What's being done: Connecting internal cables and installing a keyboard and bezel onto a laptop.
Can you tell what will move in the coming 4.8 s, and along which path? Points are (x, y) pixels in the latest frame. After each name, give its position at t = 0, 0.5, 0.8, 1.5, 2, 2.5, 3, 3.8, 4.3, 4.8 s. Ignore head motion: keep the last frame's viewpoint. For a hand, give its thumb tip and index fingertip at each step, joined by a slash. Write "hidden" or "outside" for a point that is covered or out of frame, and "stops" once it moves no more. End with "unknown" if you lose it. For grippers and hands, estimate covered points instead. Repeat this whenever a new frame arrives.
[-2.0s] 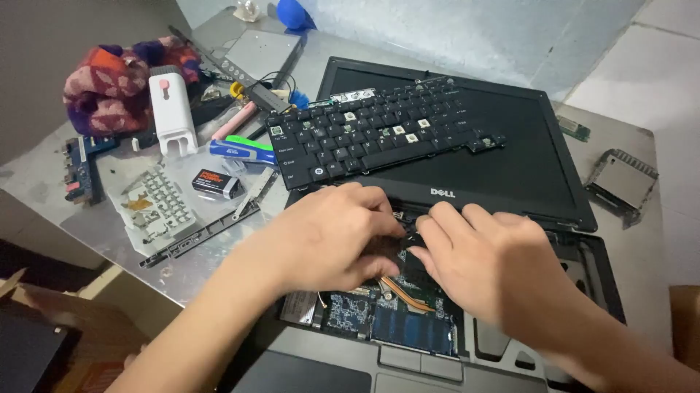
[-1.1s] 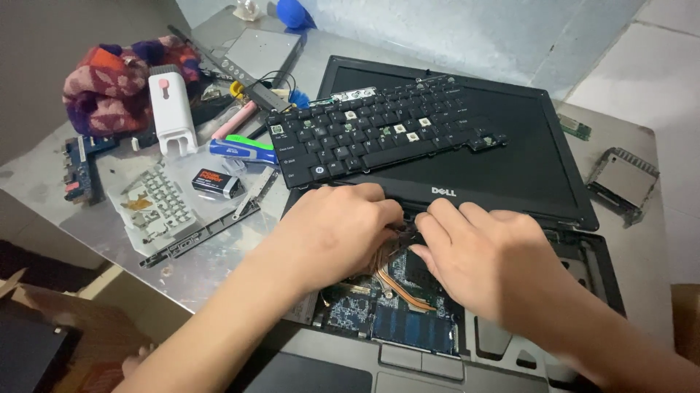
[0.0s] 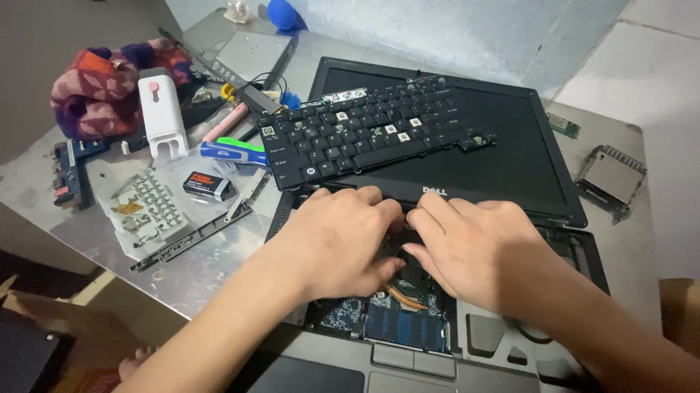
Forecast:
left hand: (398, 265)/(383, 232) (396, 252)/(382, 229) (399, 252)/(383, 227) (398, 254)/(383, 230) (397, 253)/(387, 231) (394, 245)/(388, 233) (392, 254)/(394, 240) (399, 250)/(391, 239) (393, 252)/(395, 242) (385, 264)/(397, 226)
right hand: (409, 245)/(429, 229) (411, 246)/(430, 228) (413, 248)/(432, 231) (411, 249)/(432, 232) (415, 244)/(437, 232) (416, 247)/(435, 232) (437, 240)/(425, 222) (436, 237)/(423, 228) (418, 262)/(417, 230) (416, 253)/(417, 230)

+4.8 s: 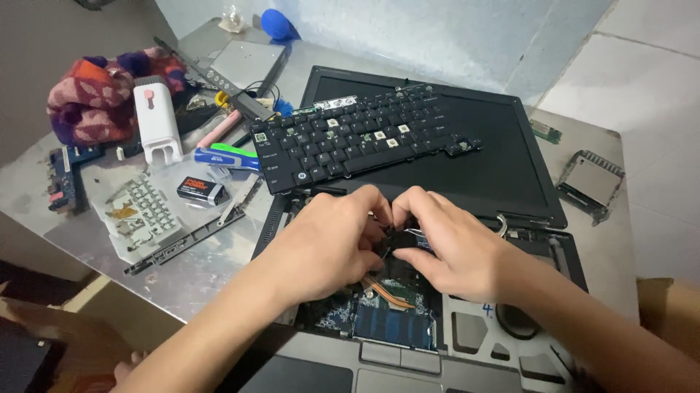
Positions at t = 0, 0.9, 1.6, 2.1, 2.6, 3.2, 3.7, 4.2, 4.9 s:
thin white and black antenna cables: (409, 231) (393, 250) (390, 249) (389, 251) (405, 234) (408, 231) (413, 222) (430, 198) (402, 225)
left hand: (370, 264)/(382, 228) (366, 269)/(378, 239) (352, 238)/(373, 238) (354, 236)/(374, 240) (355, 243)/(375, 236) (352, 234)/(367, 234) (363, 240)/(371, 230) (379, 233)/(381, 192) (377, 217)/(378, 221)
right hand: (400, 254)/(401, 232) (405, 252)/(410, 235) (399, 258)/(409, 231) (401, 258)/(412, 233) (406, 261)/(407, 230) (431, 243)/(423, 218) (442, 228)/(443, 224) (448, 209)/(465, 207) (414, 242)/(414, 235)

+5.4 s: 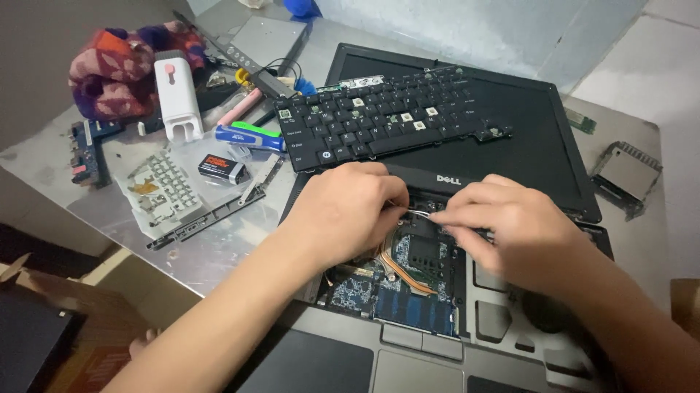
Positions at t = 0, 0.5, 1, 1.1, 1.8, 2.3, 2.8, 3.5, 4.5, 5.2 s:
left hand: (399, 211)/(396, 210) (394, 212)/(390, 216) (394, 211)/(390, 214) (393, 212)/(391, 213) (394, 211)/(390, 213) (395, 207)/(392, 210) (393, 209)/(392, 211) (392, 209)/(393, 211) (398, 208)/(402, 197) (410, 211)/(413, 213)
right hand: (450, 230)/(433, 220) (454, 227)/(436, 223) (455, 230)/(436, 226) (455, 230)/(439, 230) (460, 219)/(438, 220) (455, 220)/(447, 224) (464, 226)/(443, 231) (464, 223)/(442, 229) (467, 252)/(443, 226) (464, 249)/(443, 231)

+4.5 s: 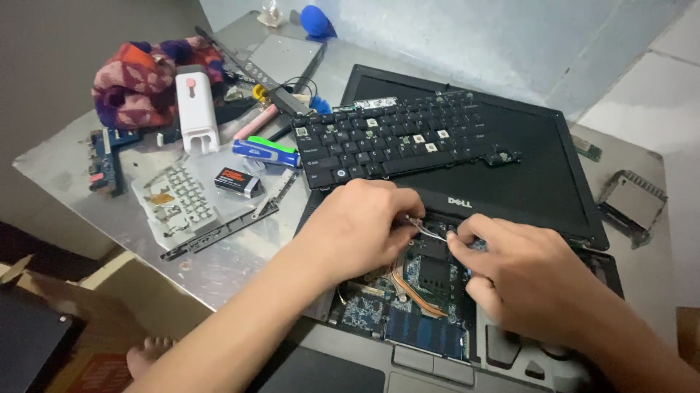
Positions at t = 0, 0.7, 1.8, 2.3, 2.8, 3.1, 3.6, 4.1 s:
thin white and black antenna cables: (433, 234) (440, 238) (435, 243) (425, 238) (420, 238) (416, 243) (409, 243) (411, 251)
left hand: (411, 230)/(416, 219) (423, 233)/(426, 235) (412, 240)/(411, 242) (401, 231)/(398, 234) (402, 246)/(387, 246) (396, 257)/(388, 254) (392, 255)/(392, 249) (412, 264)/(386, 274)
right hand: (478, 276)/(454, 248) (475, 273)/(454, 253) (432, 265)/(436, 246) (432, 252)/(451, 249) (431, 252)/(449, 245) (431, 251)/(448, 243) (419, 254)/(433, 241) (425, 259)/(449, 246)

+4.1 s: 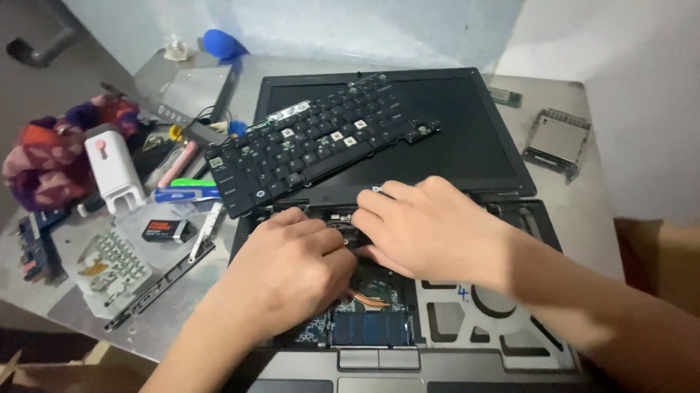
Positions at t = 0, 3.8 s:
thin white and black antenna cables: (352, 245) (388, 223)
right hand: (367, 248)/(386, 230) (410, 197)/(401, 188)

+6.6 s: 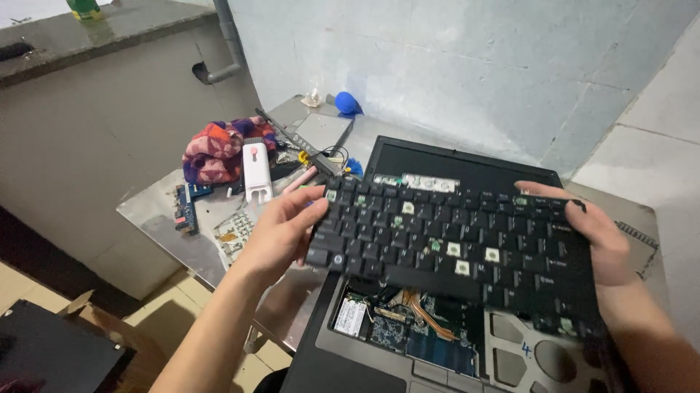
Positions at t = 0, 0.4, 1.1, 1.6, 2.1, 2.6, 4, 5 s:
black laptop keyboard with missing keys: (443, 246) (441, 274) (461, 313) (465, 314) (466, 314) (456, 314) stops
left hand: (325, 203)/(334, 197) (340, 228)/(349, 231) (366, 271)/(357, 226) (369, 279)/(335, 258) (367, 283)/(330, 262) (365, 281)/(380, 236) (374, 241)/(367, 242) (395, 296)/(368, 236)
right hand: (565, 206)/(520, 187) (561, 241)/(506, 211) (525, 287)/(551, 295) (528, 286)/(548, 293) (531, 287)/(552, 297) (524, 284)/(540, 294) (527, 308)/(529, 312) (533, 341)/(539, 286)

